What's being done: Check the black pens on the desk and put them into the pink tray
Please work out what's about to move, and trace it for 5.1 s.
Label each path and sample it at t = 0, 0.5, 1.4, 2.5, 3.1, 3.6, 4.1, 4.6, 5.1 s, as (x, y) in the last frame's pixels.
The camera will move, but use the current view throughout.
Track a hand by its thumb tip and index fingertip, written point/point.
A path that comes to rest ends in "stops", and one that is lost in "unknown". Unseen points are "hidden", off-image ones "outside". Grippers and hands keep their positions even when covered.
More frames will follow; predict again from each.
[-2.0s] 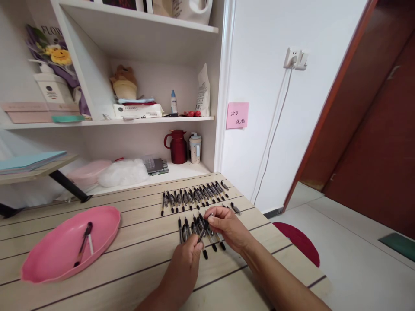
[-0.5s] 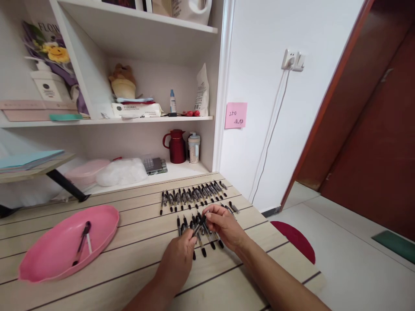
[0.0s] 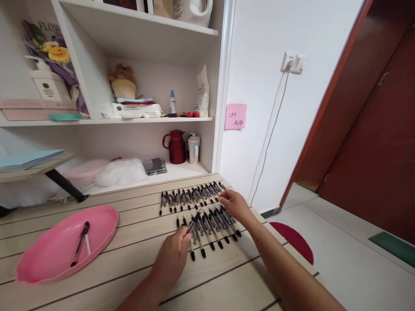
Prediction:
black pen: (192, 224) (192, 223) (193, 226) hidden (90, 239) stops
black pen: (231, 223) (231, 223) (231, 223) (231, 223) (239, 224) (205, 219) (188, 218) (202, 225) (201, 227)
clear and black pen cap: (228, 199) (225, 193) (199, 213) hidden hidden hidden hidden hidden hidden
left hand: (191, 234)/(190, 246) (192, 236)/(190, 248) (193, 238)/(191, 250) (106, 222)/(97, 225) (191, 222)/(193, 219) (202, 210)/(205, 212) (190, 225)/(193, 230) (201, 234)/(204, 239) (201, 235)/(204, 240)
right hand: (219, 200)/(219, 201) (225, 196)/(226, 197) (199, 217)/(198, 213) (222, 200)/(224, 205) (238, 225)/(244, 227) (230, 213)/(232, 214) (241, 221)/(237, 217) (216, 204)/(214, 201) (210, 213)/(209, 211)

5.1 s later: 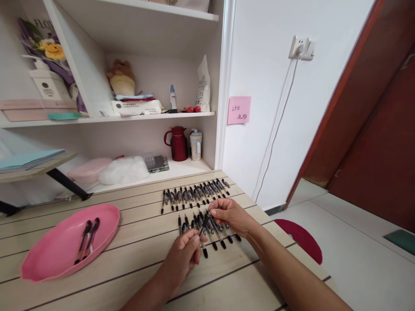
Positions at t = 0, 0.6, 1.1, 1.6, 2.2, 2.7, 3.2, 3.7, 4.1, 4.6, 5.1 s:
black pen: (202, 227) (202, 226) (201, 228) (201, 228) (200, 227) (200, 227) (199, 228) (200, 229) (199, 228) (196, 227) (96, 216)
clear and black pen cap: hidden hidden hidden hidden hidden hidden (231, 211) (220, 198) (208, 213) (204, 216) hidden
left hand: (202, 235)/(205, 240) (201, 235)/(205, 237) (199, 235)/(205, 238) (200, 235)/(205, 239) (198, 234)/(203, 241) (198, 236)/(202, 244) (197, 236)/(200, 243) (198, 237)/(202, 244) (198, 236)/(201, 247) (196, 235)/(201, 242) (98, 226)/(97, 238)
right hand: (211, 213)/(210, 211) (210, 212)/(207, 210) (208, 212)/(209, 211) (208, 215)/(209, 213) (207, 218)/(206, 214) (207, 218)/(207, 214) (233, 208)/(233, 203) (221, 198)/(222, 196) (208, 216)/(207, 210) (202, 220)/(199, 215) (221, 198)/(217, 199)

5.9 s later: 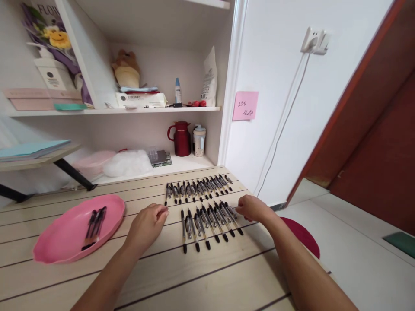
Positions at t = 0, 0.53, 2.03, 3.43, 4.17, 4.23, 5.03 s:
black pen: (234, 221) (236, 221) (201, 224) (205, 228) stops
left hand: (167, 212)/(169, 214) (170, 214)/(173, 215) (205, 233)/(208, 239) (207, 238)/(210, 244) (205, 237)/(208, 244) stops
right hand: (239, 213)/(244, 220) (243, 226)/(246, 229) (229, 205)/(227, 202) (213, 212)/(212, 210) (213, 213)/(213, 211) (213, 214)/(213, 211) (214, 208)/(216, 209)

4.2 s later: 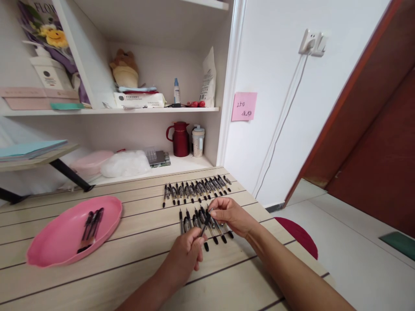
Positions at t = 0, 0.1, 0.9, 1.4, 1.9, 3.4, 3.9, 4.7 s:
black pen: (204, 229) (203, 229) (202, 228) (202, 228) (202, 226) (102, 213) (101, 223) (101, 223)
black pen: (228, 230) (228, 230) (228, 230) (228, 230) (228, 230) (228, 230) (230, 225) (187, 228)
clear and black pen cap: hidden hidden hidden (227, 207) (214, 203) hidden hidden hidden
left hand: (204, 239)/(206, 246) (204, 239)/(206, 246) (203, 238)/(203, 247) (202, 237)/(202, 248) (202, 237)/(204, 246) (114, 211)/(106, 218) (176, 221)/(178, 223) (191, 222)/(192, 231)
right hand: (212, 215)/(212, 212) (212, 215)/(211, 212) (213, 210)/(214, 211) (231, 209)/(230, 203) (215, 202)/(214, 196) (225, 200)/(229, 206) (231, 231)/(239, 236) (228, 207)/(229, 209)

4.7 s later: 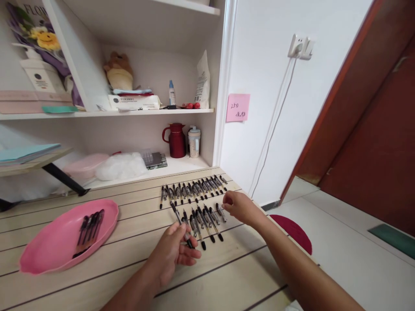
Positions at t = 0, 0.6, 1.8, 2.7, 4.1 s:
black pen: (182, 226) (191, 233) (192, 230) (193, 230) (177, 206)
clear and black pen cap: (220, 213) (220, 213) hidden hidden (211, 188)
left hand: (187, 222)/(189, 231) (197, 237)/(199, 245) (198, 239)/(196, 248) (197, 241)/(195, 250) (178, 217)/(179, 225)
right hand: (223, 206)/(225, 208) (223, 216)/(220, 213) (200, 207)/(204, 209) (201, 208)/(204, 209) (210, 194)/(210, 193)

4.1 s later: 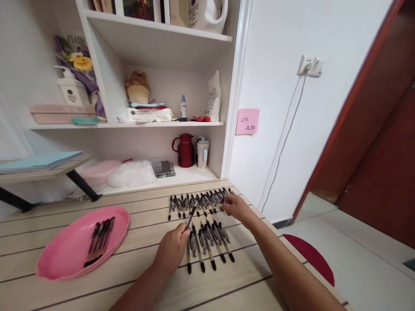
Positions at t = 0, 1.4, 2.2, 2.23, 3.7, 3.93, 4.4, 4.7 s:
black pen: (190, 220) (187, 221) (189, 220) (189, 220) (108, 234) stops
black pen: (225, 244) (225, 244) (225, 244) (225, 244) (225, 244) (221, 226) (192, 225) (194, 218)
clear and black pen cap: (222, 201) (192, 206) (193, 206) (193, 206) hidden hidden hidden hidden
left hand: (189, 231)/(189, 240) (185, 232)/(188, 235) (184, 232)/(187, 226) (183, 231)/(187, 226) (192, 233)/(196, 237) (211, 235)/(213, 239) (194, 220)/(195, 226) (198, 221)/(201, 225)
right hand: (221, 208)/(221, 207) (189, 206)/(191, 208) (189, 206)/(192, 212) (190, 206)/(193, 210) (232, 248)/(235, 251) (229, 245)/(230, 253) (231, 239)/(229, 229) (234, 233)/(228, 226)

